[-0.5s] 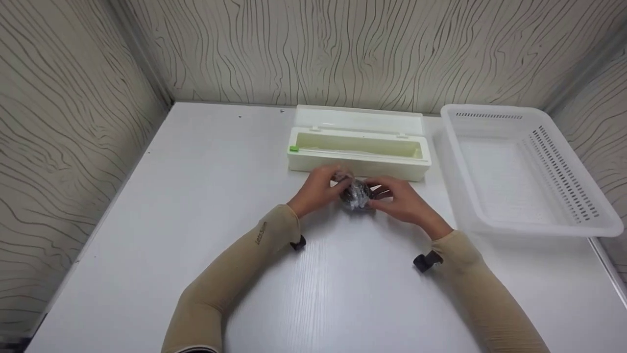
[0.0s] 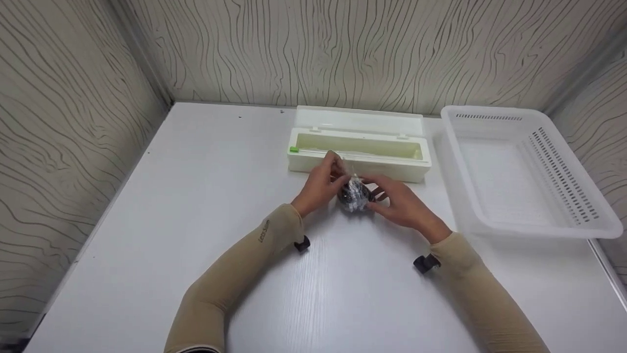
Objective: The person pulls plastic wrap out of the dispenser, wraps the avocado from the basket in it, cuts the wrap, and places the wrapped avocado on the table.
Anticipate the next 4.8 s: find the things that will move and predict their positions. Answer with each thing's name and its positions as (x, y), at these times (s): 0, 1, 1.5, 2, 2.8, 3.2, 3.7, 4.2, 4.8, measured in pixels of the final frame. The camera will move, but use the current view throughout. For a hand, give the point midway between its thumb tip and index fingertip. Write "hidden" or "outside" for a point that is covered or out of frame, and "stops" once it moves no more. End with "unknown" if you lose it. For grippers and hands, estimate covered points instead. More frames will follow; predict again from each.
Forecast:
left hand: (355, 182) (358, 199) (355, 196) (357, 200) (364, 195) stops
right hand: (370, 199) (369, 201) (366, 204) (364, 200) (364, 200) (363, 202) (364, 199) (366, 199) (387, 172)

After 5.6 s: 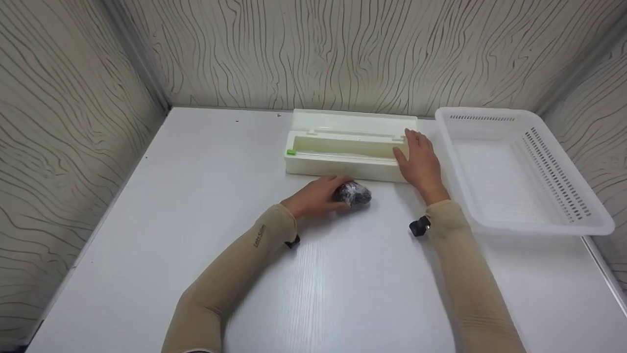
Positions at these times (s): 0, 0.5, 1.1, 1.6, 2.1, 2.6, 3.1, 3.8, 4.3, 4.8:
dark avocado in plastic wrap: (353, 194) (351, 194) (352, 194) (351, 192) (341, 184) (297, 158) (255, 141) (222, 138) (214, 145) (214, 148)
left hand: (359, 201) (359, 201) (359, 202) (357, 201) (347, 192) (302, 166) (260, 150) (227, 147) (219, 154) (217, 157)

